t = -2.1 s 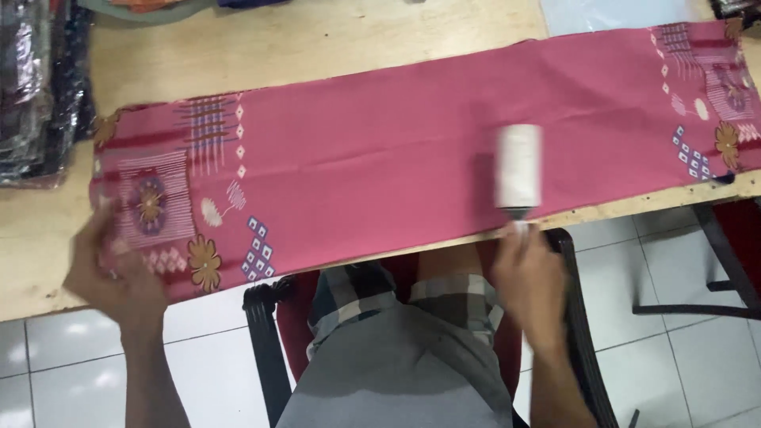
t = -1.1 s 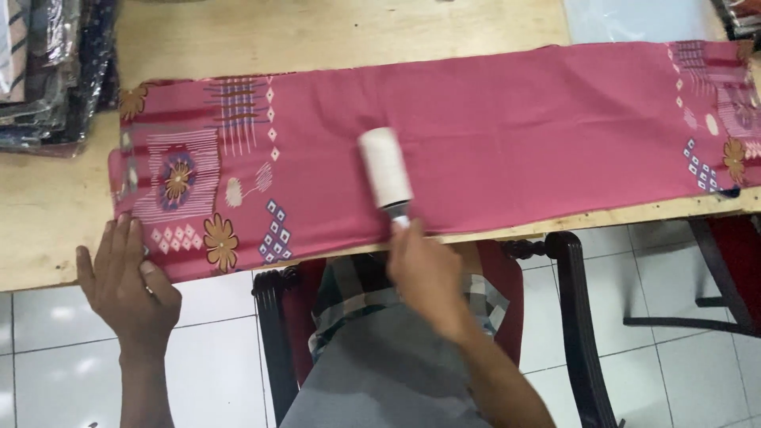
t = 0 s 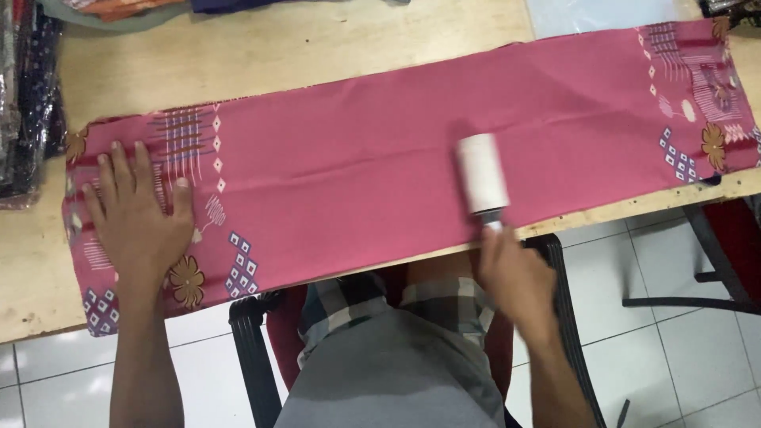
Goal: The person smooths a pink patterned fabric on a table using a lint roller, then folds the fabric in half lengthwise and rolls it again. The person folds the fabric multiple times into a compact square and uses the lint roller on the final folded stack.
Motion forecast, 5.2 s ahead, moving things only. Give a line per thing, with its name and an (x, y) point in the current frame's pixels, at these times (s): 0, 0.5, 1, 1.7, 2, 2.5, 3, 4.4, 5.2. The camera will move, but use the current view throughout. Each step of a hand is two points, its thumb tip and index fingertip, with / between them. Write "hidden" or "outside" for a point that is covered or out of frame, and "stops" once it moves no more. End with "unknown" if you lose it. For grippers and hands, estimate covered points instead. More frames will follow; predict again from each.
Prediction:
pink patterned fabric: (416, 160) (416, 160) (416, 160) (416, 160) (416, 160) (414, 159) (399, 167) (288, 184) (284, 187)
white lint roller: (487, 197) (246, 193) (386, 110) (405, 7) (450, 5) stops
left hand: (182, 179)/(137, 143) (149, 155)/(107, 121) (151, 156)/(102, 121) (138, 158)/(101, 130) (129, 163)/(115, 146) (350, 144)/(357, 120) (626, 55)/(641, 33) (189, 200)/(189, 207) (122, 221)/(116, 230)
right hand: (490, 233)/(498, 240) (280, 230)/(292, 226) (400, 142)/(419, 148) (428, 27)/(442, 16) (456, 26)/(465, 1) (735, 118)/(751, 110) (729, 131)/outside (364, 229)/(348, 200) (458, 205)/(475, 192)

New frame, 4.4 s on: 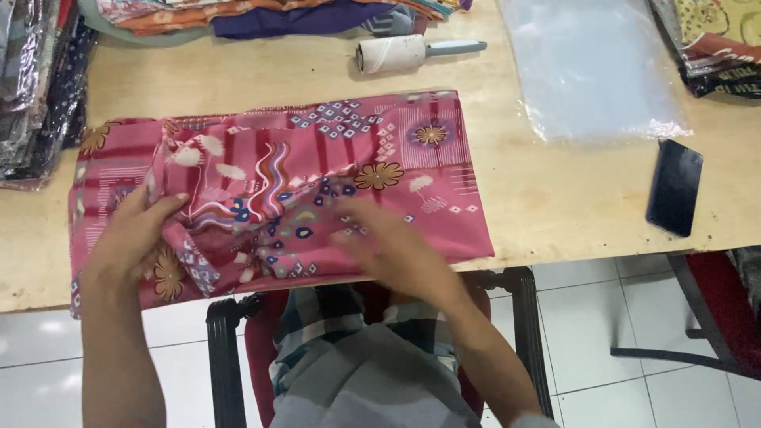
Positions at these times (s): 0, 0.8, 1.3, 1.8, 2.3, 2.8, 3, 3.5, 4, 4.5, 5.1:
left hand: (183, 197)/(182, 204) (119, 211)/(112, 219) (120, 223)/(94, 229) (201, 152)/(194, 136) (164, 141)/(155, 127) (167, 135)/(145, 130) (163, 142)/(136, 132) (129, 159)/(87, 180) (115, 161)/(106, 157) (111, 165)/(122, 128) (99, 186)/(83, 202)
right hand: (339, 241)/(329, 212) (435, 229)/(454, 219) (457, 220)/(469, 220) (436, 199)/(441, 173) (436, 202)/(441, 175) (435, 142)/(432, 141) (419, 108)/(417, 90) (425, 99)/(428, 98) (424, 97)/(427, 98) (424, 97)/(427, 97) (426, 91)/(432, 95)

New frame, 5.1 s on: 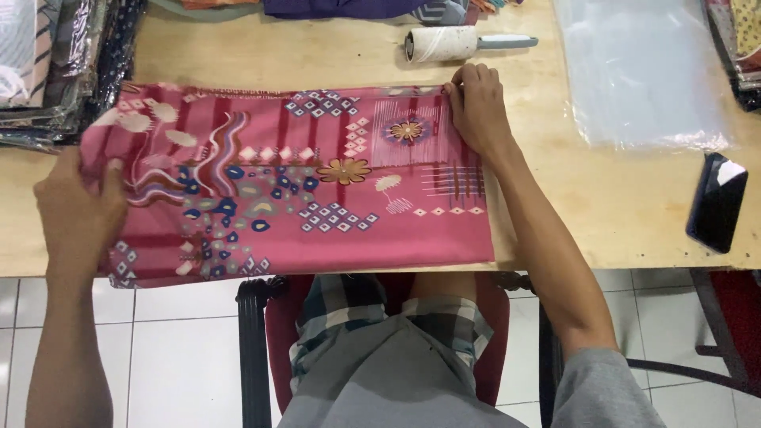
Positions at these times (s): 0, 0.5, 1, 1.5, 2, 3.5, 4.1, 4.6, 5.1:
pink patterned fabric: (295, 182) (296, 182) (313, 178) (305, 173) (298, 174) hidden (310, 172) (302, 178) (302, 178)
left hand: (116, 163)/(100, 178) (133, 228)/(98, 234) (155, 209)/(150, 222) (150, 149)/(118, 153) (135, 121)/(102, 85) unknown
right hand: (450, 83)/(457, 88) (467, 168)/(489, 176) (499, 169)/(507, 185) (481, 115)/(496, 143) (477, 81)/(483, 86) (586, 38)/(593, 53) (492, 210)/(509, 205) (444, 160)/(463, 128) (425, 128)/(458, 86)

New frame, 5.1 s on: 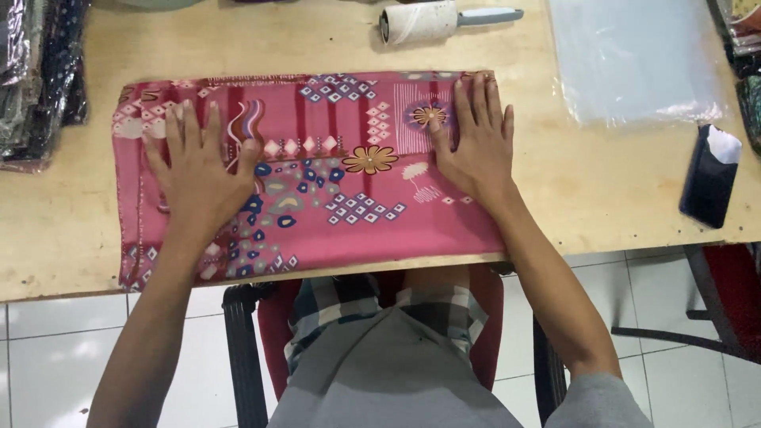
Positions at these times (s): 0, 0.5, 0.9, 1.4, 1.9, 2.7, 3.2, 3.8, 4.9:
white lint roller: (451, 19) (451, 19) (451, 19) (451, 19) (444, 17) (541, 207) (361, 229) (374, 240) (434, 233)
left hand: (249, 138)/(208, 99) (276, 216)/(251, 163) (206, 210)/(176, 166) (268, 197)/(241, 146) (223, 209)/(202, 160) (239, 216)/(209, 158) stops
right hand: (436, 119)/(465, 75) (429, 173)/(453, 125) (436, 173)/(459, 131) (471, 112)/(479, 62) (489, 46)/(500, 43) (526, 245)/(540, 263) (383, 279)/(396, 285) (388, 291)/(406, 275) (439, 279)/(452, 288)

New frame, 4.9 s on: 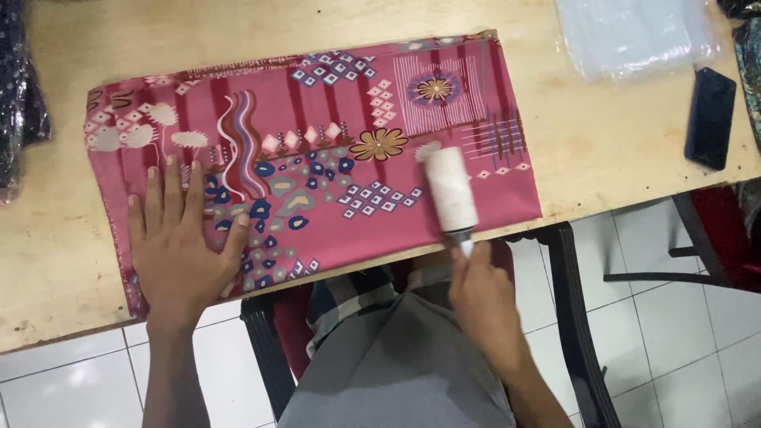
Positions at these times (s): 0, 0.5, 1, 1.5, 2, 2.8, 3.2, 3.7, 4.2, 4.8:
white lint roller: (457, 212) (486, 218) (526, 210) (413, 239) (570, 197) (470, 96) (486, 97) (257, 243) (209, 280) (572, 101)
left hand: (242, 217)/(197, 157) (242, 219)/(197, 159) (246, 219)/(196, 158) (245, 220)/(195, 159) (247, 224)/(195, 162) (241, 131)/(189, 78) (153, 147)/(127, 109) (151, 285)/(130, 239) outside (237, 164)/(194, 109)
right hand: (456, 256)/(469, 263) (480, 265)/(488, 270) (520, 247)/(530, 261) (420, 277)/(436, 284) (551, 233)/(555, 244) (470, 132)/(487, 143) (477, 149)/(486, 159) (267, 280)/(295, 271) (253, 316)/(273, 308) (553, 131)/(574, 140)

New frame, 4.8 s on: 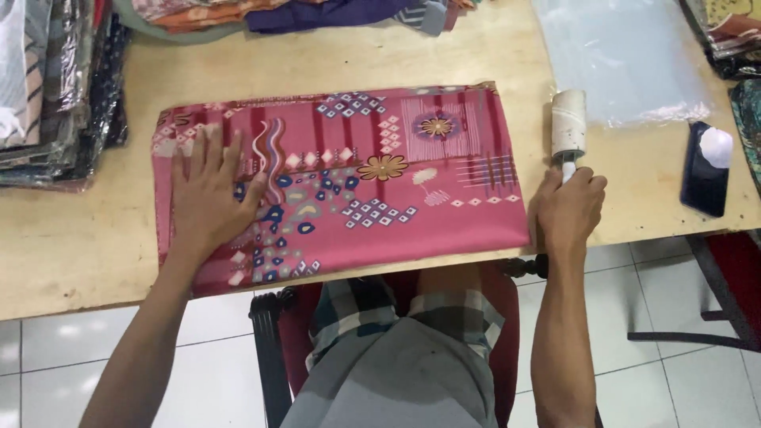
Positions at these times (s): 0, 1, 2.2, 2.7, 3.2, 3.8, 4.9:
pink patterned fabric: (340, 182) (344, 190) (258, 189) (252, 188) stops
left hand: (266, 179)/(239, 133) (476, 113)/(520, 103) (143, 118)/(153, 106) (173, 127)/(155, 89) (230, 211)/(200, 180) (179, 244)/(162, 255) (189, 253)/(185, 270)
right hand: (553, 174)/(573, 183) (496, 215)/(517, 215) (182, 285)/(178, 274) (174, 291)/(173, 270) (279, 253)/(284, 203) (294, 273)/(286, 225) (328, 217)/(342, 212)

